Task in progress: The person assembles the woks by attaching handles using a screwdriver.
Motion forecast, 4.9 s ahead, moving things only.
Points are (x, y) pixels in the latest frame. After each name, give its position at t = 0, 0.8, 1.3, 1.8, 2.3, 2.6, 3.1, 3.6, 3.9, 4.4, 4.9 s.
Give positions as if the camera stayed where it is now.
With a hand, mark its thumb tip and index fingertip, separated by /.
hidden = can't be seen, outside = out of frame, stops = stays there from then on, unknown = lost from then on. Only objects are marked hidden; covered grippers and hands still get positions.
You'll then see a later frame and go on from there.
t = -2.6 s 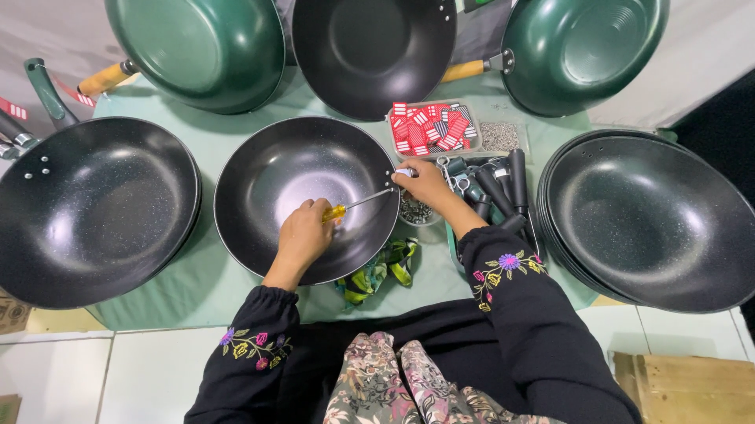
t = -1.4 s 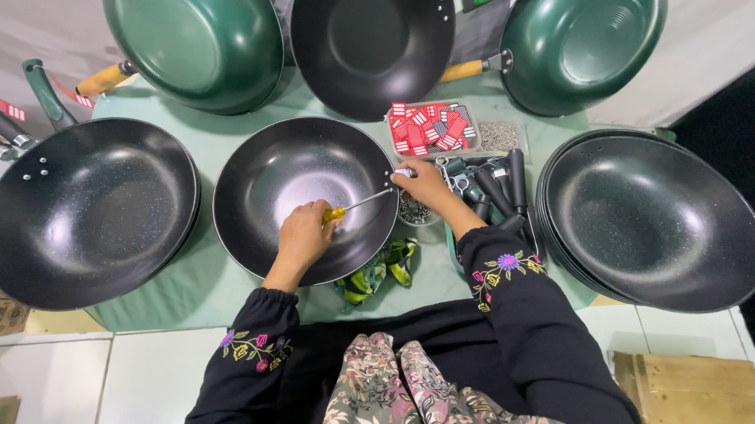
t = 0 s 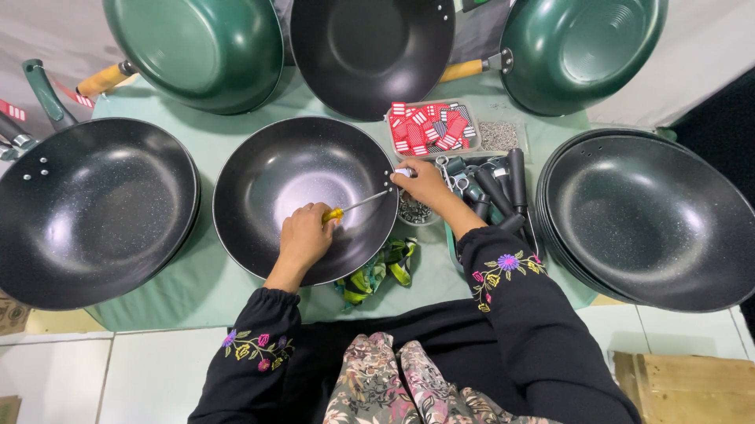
left hand: (334, 223)/(327, 215) (335, 223)/(328, 216) (336, 224)/(329, 217) (336, 224)/(329, 216) (333, 220)/(326, 213) (334, 218)/(326, 211) (334, 220)/(328, 212) (333, 218)/(327, 211) (331, 216)/(325, 207) (330, 208)/(323, 200) (329, 207)/(322, 197)

